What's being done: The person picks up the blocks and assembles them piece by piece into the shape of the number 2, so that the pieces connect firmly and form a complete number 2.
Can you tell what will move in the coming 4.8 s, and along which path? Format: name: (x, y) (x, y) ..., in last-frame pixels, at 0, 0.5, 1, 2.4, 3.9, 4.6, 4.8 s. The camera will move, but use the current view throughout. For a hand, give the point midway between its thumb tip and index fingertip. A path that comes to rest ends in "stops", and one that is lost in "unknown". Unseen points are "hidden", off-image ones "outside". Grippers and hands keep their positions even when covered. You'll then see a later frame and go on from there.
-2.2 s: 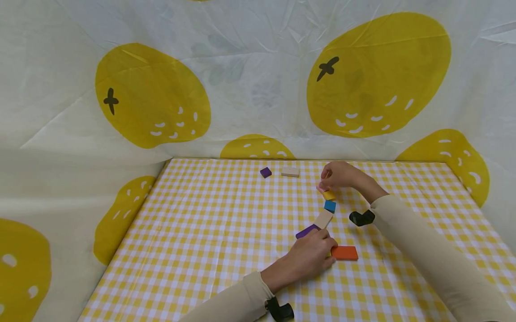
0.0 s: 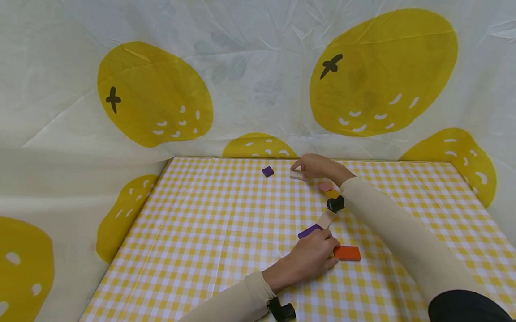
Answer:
plain wooden rectangular block: (299, 175) (305, 178) (309, 180) stops
right hand: (303, 173) (308, 176) (312, 178) (315, 179) (291, 168) (274, 171) (275, 174)

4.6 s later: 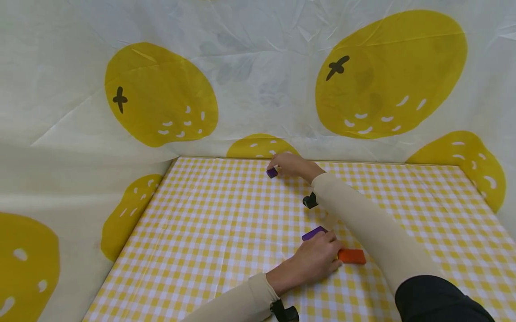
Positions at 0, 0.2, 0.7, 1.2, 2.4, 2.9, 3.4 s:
small purple square block: (272, 173) (275, 175) (284, 179) (293, 181) (301, 182) stops
right hand: (278, 173) (280, 175) (291, 181) (299, 182) (306, 184) (306, 182) (311, 180)

